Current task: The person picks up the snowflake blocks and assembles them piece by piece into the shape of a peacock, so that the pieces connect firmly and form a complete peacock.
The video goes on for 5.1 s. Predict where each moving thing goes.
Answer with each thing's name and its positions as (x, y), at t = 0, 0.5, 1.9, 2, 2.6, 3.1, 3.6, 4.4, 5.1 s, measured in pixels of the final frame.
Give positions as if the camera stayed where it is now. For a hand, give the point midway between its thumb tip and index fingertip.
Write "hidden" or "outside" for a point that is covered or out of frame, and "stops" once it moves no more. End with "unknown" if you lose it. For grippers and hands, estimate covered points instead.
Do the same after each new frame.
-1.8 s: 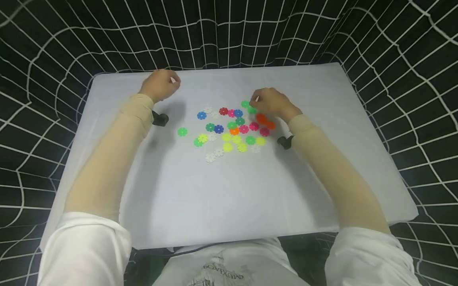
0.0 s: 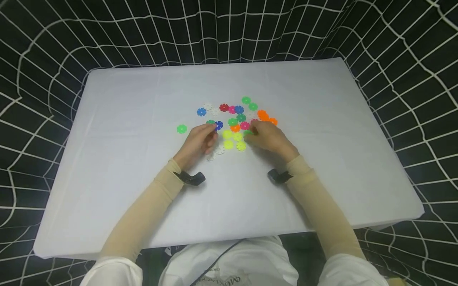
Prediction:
dark blue snowflake block: (219, 126) (214, 131) (216, 138) (216, 138) (216, 139) (212, 134) (212, 134) (214, 135) (216, 140)
green snowflake block: (248, 133) (223, 128) (224, 136) (224, 136) (222, 137) (218, 131) (217, 128) (218, 128) (221, 133)
yellow snowflake block: (242, 145) (242, 145) (242, 145) (242, 145) (242, 145) (242, 145) (239, 144) (225, 134) (223, 138)
left hand: (220, 130) (215, 135) (219, 141) (219, 142) (219, 143) (215, 137) (216, 136) (217, 137) (219, 142)
right hand: (252, 137) (228, 129) (230, 139) (230, 140) (229, 140) (246, 135) (244, 146) (228, 139) (226, 142)

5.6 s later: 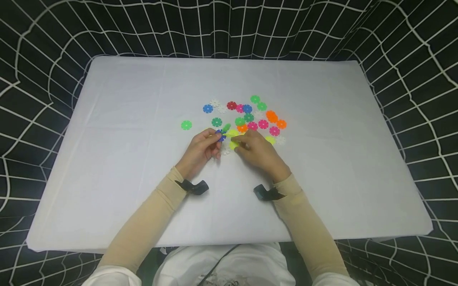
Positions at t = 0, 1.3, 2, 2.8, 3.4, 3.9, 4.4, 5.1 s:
green snowflake block: (226, 129) (222, 127) (223, 126) (225, 130) (221, 126) (223, 126) (217, 125) (216, 128)
yellow snowflake block: (229, 134) (228, 131) (229, 130) (230, 134) (228, 130) (229, 131) (224, 126) (222, 126)
yellow snowflake block: (233, 146) (236, 148) (234, 135) (231, 139) (229, 137) (231, 137) (227, 134) (229, 129)
yellow snowflake block: (244, 138) (244, 138) (244, 138) (244, 138) (244, 138) (244, 139) (235, 134) (231, 137)
right hand: (239, 145) (242, 150) (237, 140) (234, 142) (251, 133) (250, 139) (242, 137) (239, 140)

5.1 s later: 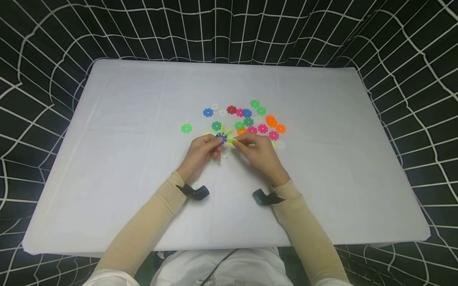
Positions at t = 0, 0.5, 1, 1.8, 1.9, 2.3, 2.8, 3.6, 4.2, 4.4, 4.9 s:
dark blue snowflake block: (222, 138) (222, 139) (224, 142) (220, 136) (220, 135) (222, 138) (222, 138) (218, 136) (214, 132) (216, 133) (210, 131)
green snowflake block: (216, 131) (216, 131) (217, 136) (212, 130) (211, 131) (213, 133) (213, 134) (210, 130) (206, 126) (209, 125) (202, 124)
yellow snowflake block: (223, 130) (222, 130) (224, 133) (217, 127) (217, 127) (218, 129) (217, 129) (217, 127) (213, 123) (216, 125) (209, 123)
yellow snowflake block: (229, 133) (229, 133) (231, 138) (224, 127) (224, 127) (225, 130) (223, 129) (223, 129) (219, 125) (221, 129) (216, 126)
yellow snowflake block: (231, 141) (231, 141) (233, 143) (229, 132) (228, 131) (230, 135) (229, 133) (227, 134) (222, 133) (223, 137) (217, 134)
white snowflake block: (225, 154) (225, 154) (225, 154) (230, 149) (233, 143) (232, 141) (228, 142) (224, 141) (218, 139) (218, 142) (212, 139)
green snowflake block: (240, 126) (240, 126) (240, 126) (240, 126) (240, 126) (240, 126) (240, 126) (240, 126) (240, 126) (238, 126) (227, 120)
left hand: (226, 143) (226, 144) (226, 148) (225, 140) (224, 139) (226, 142) (227, 142) (222, 140) (217, 135) (218, 135) (212, 132)
right hand: (239, 144) (239, 142) (238, 145) (233, 151) (234, 147) (234, 144) (233, 143) (228, 146) (250, 128) (244, 126) (233, 120)

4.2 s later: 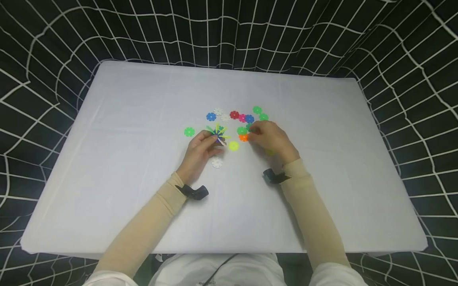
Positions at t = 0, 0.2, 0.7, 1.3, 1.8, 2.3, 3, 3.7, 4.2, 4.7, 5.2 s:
dark blue snowflake block: (218, 136) (220, 137) (214, 134) (214, 135) (215, 137) (215, 137) (215, 137) (213, 136) (212, 134) (214, 134) (209, 132)
green snowflake block: (242, 130) (242, 130) (231, 124) (229, 125) (227, 128) (227, 129) (226, 130) (226, 130) (225, 130) (228, 129) (223, 125)
right hand: (252, 133) (247, 131) (237, 124) (235, 127) (232, 131) (232, 131) (230, 128) (230, 128) (231, 126) (234, 125) (237, 146)

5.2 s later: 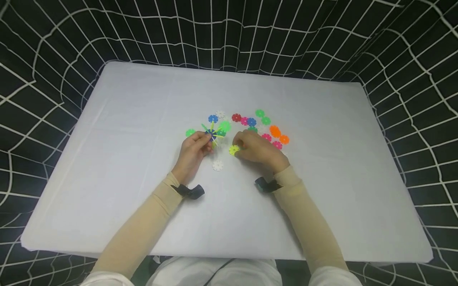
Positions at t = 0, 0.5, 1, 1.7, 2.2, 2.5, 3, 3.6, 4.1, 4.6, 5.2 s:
green snowflake block: (205, 128) (201, 130) (202, 130) (204, 132) (203, 130) (204, 132) (198, 131) (194, 130) (196, 131) stops
yellow snowflake block: (213, 126) (207, 126) (209, 126) (211, 128) (209, 125) (209, 125) (201, 124) (196, 123) (199, 123) (200, 124) (204, 126)
yellow snowflake block: (218, 130) (214, 125) (216, 127) (218, 128) (216, 125) (217, 125) (209, 122) (204, 121) (207, 122) (208, 122) (212, 125)
yellow snowflake block: (219, 137) (219, 131) (220, 132) (221, 136) (220, 130) (221, 129) (215, 125) (211, 124) (213, 125) (214, 125) (216, 130)
white snowflake block: (215, 142) (218, 138) (218, 139) (219, 142) (220, 137) (221, 136) (217, 131) (212, 131) (214, 132) (216, 133) (216, 137)
green snowflake block: (225, 127) (218, 118) (221, 120) (222, 124) (220, 119) (219, 118) (210, 115) (205, 114) (208, 114) (209, 115) (214, 118)
yellow snowflake block: (234, 149) (230, 128) (230, 130) (228, 136) (227, 128) (228, 127) (220, 120) (217, 119) (219, 121) (221, 121) (223, 127)
white snowflake block: (218, 165) (218, 165) (218, 165) (218, 165) (218, 165) (218, 165) (217, 165) (230, 132) (227, 132) (225, 133) (224, 139)
right hand: (239, 149) (236, 127) (236, 128) (235, 134) (237, 126) (225, 142) (222, 156) (228, 137) (227, 131) (227, 131) (225, 136)

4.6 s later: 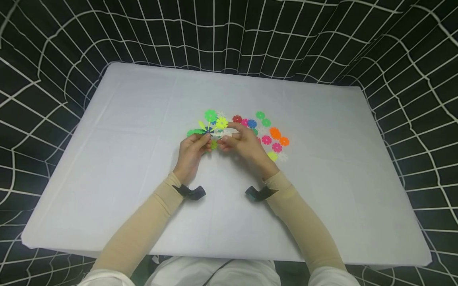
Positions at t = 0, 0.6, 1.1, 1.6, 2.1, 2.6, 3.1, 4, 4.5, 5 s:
dark blue snowflake block: (208, 131) (209, 134) (211, 138) (216, 141) (217, 141) (216, 141) (218, 142) (219, 145) (224, 151) (226, 155)
green snowflake block: (199, 132) (201, 132) (205, 131) (218, 133) (220, 134) (220, 134) (221, 135) (223, 139) (230, 146) (232, 150)
yellow snowflake block: (202, 125) (205, 127) (213, 130) (223, 137) (224, 138) (224, 138) (226, 142) (227, 144) (232, 153) (233, 157)
yellow snowflake block: (210, 123) (213, 126) (218, 134) (224, 145) (225, 146) (224, 146) (225, 148) (225, 151) (228, 159) (229, 162)
yellow snowflake block: (215, 126) (217, 131) (218, 141) (219, 149) (220, 150) (219, 150) (220, 151) (218, 154) (221, 161) (222, 163)
white snowflake block: (217, 134) (217, 138) (213, 145) (212, 149) (212, 150) (211, 149) (213, 150) (212, 153) (216, 158) hidden
green snowflake block: (210, 116) (215, 120) (226, 132) (230, 149) (231, 150) (230, 150) (231, 153) (229, 157) (232, 166) (232, 170)
yellow snowflake block: (222, 122) (224, 128) (226, 144) (221, 157) (221, 159) (219, 158) (221, 160) (218, 162) (219, 170) (219, 171)
white snowflake block: (226, 134) (225, 140) (217, 154) (208, 158) (209, 159) (208, 157) (209, 158) (206, 160) (210, 165) (210, 166)
orange snowflake block: (246, 143) (246, 143) (246, 143) (245, 142) (242, 135) (234, 136) (234, 141) (235, 145) (239, 155) (241, 160)
pink snowflake block: (257, 140) (257, 140) hidden hidden hidden hidden hidden (256, 142) (246, 142) (240, 145)
left hand: (214, 136) (216, 139) (214, 142) (220, 142) (221, 143) (221, 143) (222, 144) (222, 145) (228, 153) (229, 156)
right hand: (228, 132) (226, 137) (254, 134) (249, 142) (246, 136) (238, 135) (240, 133) (261, 145) (251, 141) (246, 142)

